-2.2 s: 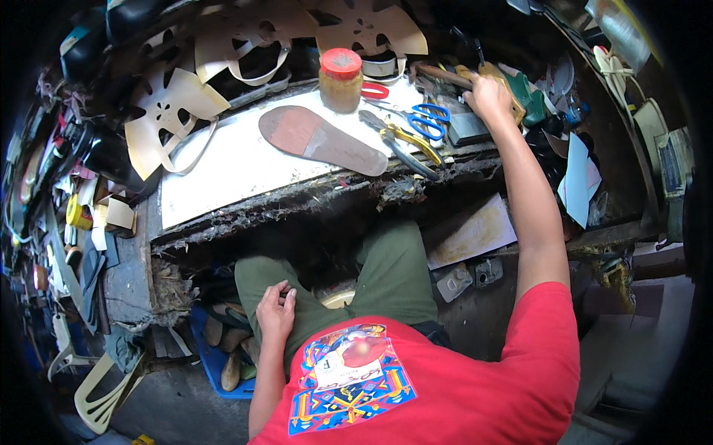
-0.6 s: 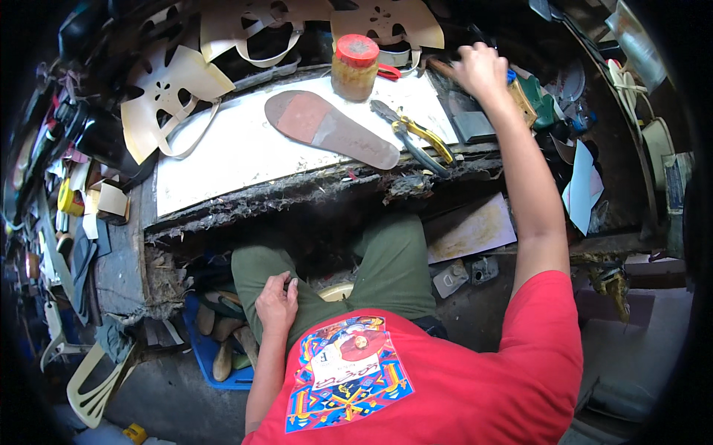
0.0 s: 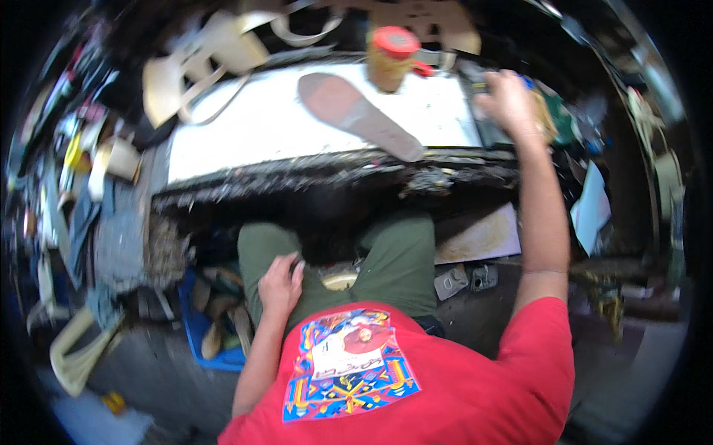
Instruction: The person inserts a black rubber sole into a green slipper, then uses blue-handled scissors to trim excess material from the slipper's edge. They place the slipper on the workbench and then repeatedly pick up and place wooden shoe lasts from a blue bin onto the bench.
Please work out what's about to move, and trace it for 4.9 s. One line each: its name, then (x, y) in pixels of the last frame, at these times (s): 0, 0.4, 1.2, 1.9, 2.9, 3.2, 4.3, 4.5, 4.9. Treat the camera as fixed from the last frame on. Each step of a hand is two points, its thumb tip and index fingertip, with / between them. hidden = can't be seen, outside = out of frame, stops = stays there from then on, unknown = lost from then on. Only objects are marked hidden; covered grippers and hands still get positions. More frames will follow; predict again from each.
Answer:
yellow-handled pliers: (491, 100) (518, 81) hidden hidden hidden hidden hidden hidden hidden
green shoe last: hidden (223, 274) (225, 273) (196, 340) stops
glossy wooden shoe last: hidden (239, 327) (239, 327) (239, 327) (239, 327) (231, 318) (225, 327) (221, 327) (202, 325)
tan wooden shoe last: hidden (222, 303) (222, 303) (222, 303) (204, 324) stops
blue plastic bin: (217, 320) (217, 320) (217, 320) (225, 306) stops
left hand: (301, 265)/(297, 255) (274, 297)/(259, 279) (239, 269)/(250, 271) (256, 290)/(256, 295) (221, 321)/(225, 325) (242, 313)/(240, 316) (236, 325)/(232, 324) (216, 331)/(218, 327) (203, 326)/(207, 316)
right hand: (483, 99)/(488, 83) (517, 89)/(521, 73) (433, 231)/(442, 230) (432, 231)/(442, 231) (431, 223)/(441, 222) (432, 222)/(442, 221) (428, 221)/(438, 218) (428, 219)/(438, 217) (326, 277)/(325, 248)

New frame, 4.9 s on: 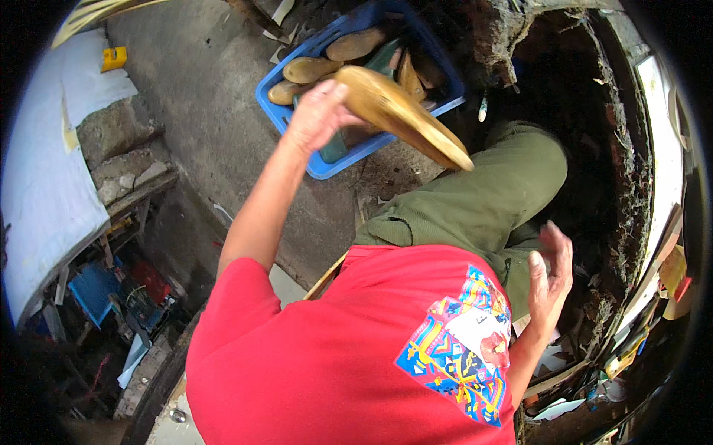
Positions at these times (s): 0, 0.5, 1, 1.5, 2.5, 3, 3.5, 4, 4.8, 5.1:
green shoe last: (385, 58) (385, 58) (385, 58) (385, 58) (385, 58) (385, 58) (382, 58) (380, 86) (349, 108) (378, 55)
glossy wooden shoe last: (401, 117) (471, 212) (475, 216) (480, 211) (461, 208) (469, 207) (468, 211) (469, 207) stops
brown wooden shoe last: (368, 104) (368, 104) (376, 100) (327, 107) (356, 106) stops
left hand: (343, 86)/(357, 83) (383, 128)/(384, 131) (373, 118)/(368, 101) (281, 90)/(300, 66) (344, 86)/(344, 92) (325, 78)/(323, 86) (375, 71)/(360, 64) (391, 108)/(367, 104) (353, 127)/(339, 122) (348, 94)/(351, 95)
right hand: (530, 258)/(548, 235) (486, 259)/(499, 211) (491, 261)/(499, 213) (491, 257)/(495, 212) (485, 255)/(496, 209) (486, 249)/(493, 205) (486, 250)/(493, 207) (486, 249)/(491, 206) (488, 246)/(490, 203) (490, 244)/(491, 202)

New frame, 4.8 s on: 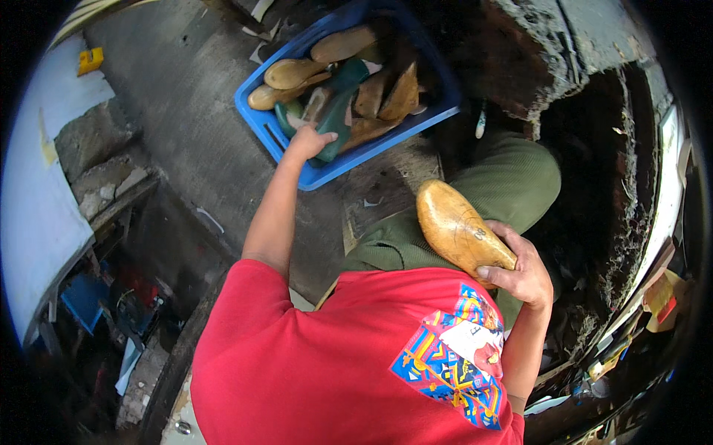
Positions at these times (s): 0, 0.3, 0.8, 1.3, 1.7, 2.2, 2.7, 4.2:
green shoe last: (289, 118) (289, 118) (289, 118) (289, 118) (289, 118) (297, 130) (321, 127) (309, 122)
green shoe last: (336, 117) (370, 61) stops
glossy wooden shoe last: (463, 231) (467, 231) (467, 231) (471, 230) (474, 231) (476, 231) (476, 230) (485, 229)
brown wooden shoe last: (368, 131) (368, 131) (368, 131) (354, 123) (353, 121) (386, 106) stops
tan wooden shoe last: (293, 72) (293, 72) (293, 72) (293, 72) (293, 72) (293, 72) (293, 72) (325, 87)
left hand: (339, 132)/(324, 125) (334, 100)/(337, 98) (344, 114)/(329, 91) (340, 159)/(325, 140) (347, 156)/(330, 140) (318, 129)/(294, 140) (333, 124)/(321, 119) (352, 136)/(344, 121)
right hand: (481, 275)/(484, 228) (482, 273)/(485, 227) (484, 273)/(487, 229) (487, 272)/(486, 226) (488, 272)/(488, 227) (491, 273)/(488, 227) (491, 272)/(488, 226) (498, 272)/(491, 226)

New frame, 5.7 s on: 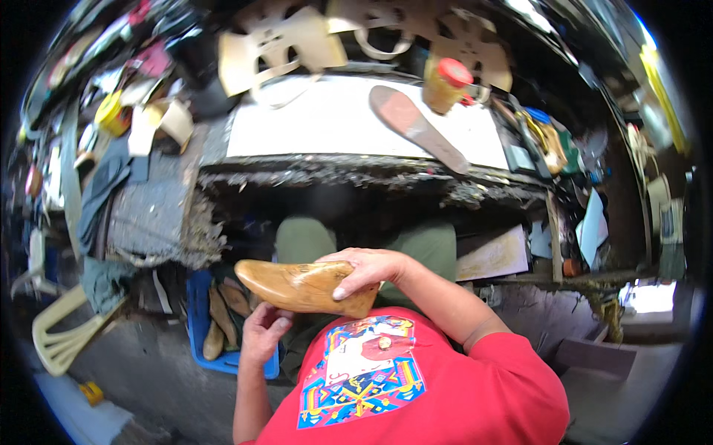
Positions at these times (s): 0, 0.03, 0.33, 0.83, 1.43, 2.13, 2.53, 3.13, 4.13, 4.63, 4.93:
glossy wooden shoe last: (306, 286) (305, 281) (340, 250) (360, 252) (345, 250) (361, 250) (359, 250) (365, 252) (377, 253) (378, 252) (388, 251)
left hand: (286, 322)/(279, 302) (296, 319)/(287, 290) (326, 268)/(346, 246) (335, 240)/(370, 255) (311, 236)/(361, 250) (331, 247)/(368, 253) (329, 246)/(367, 251) (335, 246)/(373, 252) (355, 259)/(382, 267) (354, 258)/(382, 263) (365, 259)/(393, 264)
right hand: (331, 300)/(309, 279) (333, 297)/(308, 272) (365, 309)/(363, 252) (468, 229)/(471, 220) (551, 167)/(556, 158) (547, 151)/(554, 150) (542, 152)/(549, 150) (542, 160)/(549, 158) stops

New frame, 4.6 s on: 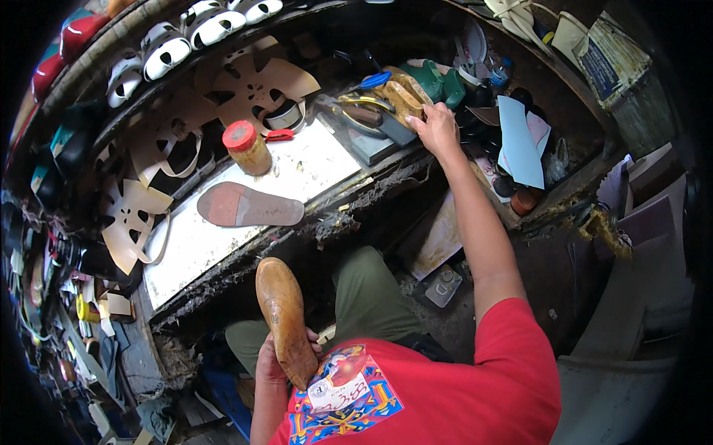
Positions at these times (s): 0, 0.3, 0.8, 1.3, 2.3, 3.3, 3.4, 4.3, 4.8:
glossy wooden shoe last: (286, 320) (285, 320) (246, 293) (217, 251) (187, 256) (173, 240) (171, 247) (182, 249) (178, 254)
left hand: (260, 339)/(302, 324) (262, 339)/(302, 324) (239, 304)/(269, 275) (300, 340)/(287, 327) (290, 341)/(254, 333) (335, 389)/(335, 390) (335, 390)/(334, 391) (327, 386)/(323, 390) (273, 378)/(272, 385)
right hand: (410, 119)/(423, 115) (408, 121)/(422, 110) (297, 350)/(276, 297) (242, 270)/(234, 238) (206, 303)/(204, 254) (208, 310)/(177, 270) (206, 313)/(174, 273) (201, 272)/(181, 234) (186, 273)/(172, 230)

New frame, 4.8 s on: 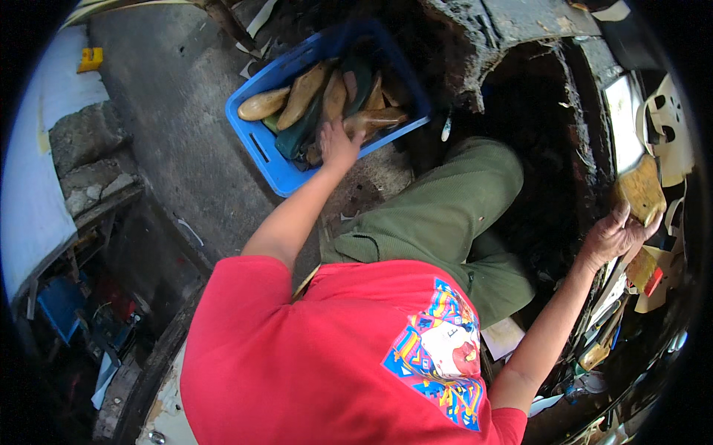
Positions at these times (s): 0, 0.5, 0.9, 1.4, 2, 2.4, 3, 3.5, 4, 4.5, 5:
glossy wooden shoe last: (639, 191) (641, 194) (640, 195) (641, 202) (641, 203) (641, 201) (638, 206) (632, 211) (633, 207) (636, 197) (637, 192)
brown wooden shoe last: (375, 120) (336, 129) (307, 117) (301, 115) stops
tan wooden shoe last: (303, 95) (303, 95) (303, 95) (303, 95) hidden hidden (304, 75) stops
yellowish wooden shoe last: hidden (340, 148) (340, 148) (340, 148) (340, 148) (340, 148) (340, 148) (341, 145) (314, 157) (353, 182) (312, 207)
left hand: (356, 129)/(341, 123) (307, 127)/(304, 126) (266, 104)/(265, 107) (369, 126)/(371, 124) (342, 144)/(339, 133) (313, 171)/(314, 146) (298, 89)/(294, 73) (338, 166)/(339, 157) (251, 101)/(278, 100) (310, 73)/(342, 93) (295, 151)/(326, 157)
right hand: (626, 197)/(657, 205) (627, 202)/(659, 217) (625, 205)/(655, 213) (628, 210)/(659, 222) (628, 214)/(659, 226) (629, 212)/(657, 222) (634, 216)/(660, 224) (631, 214)/(655, 218) (631, 214)/(642, 209) (629, 211)/(628, 209) (632, 211)/(634, 207)

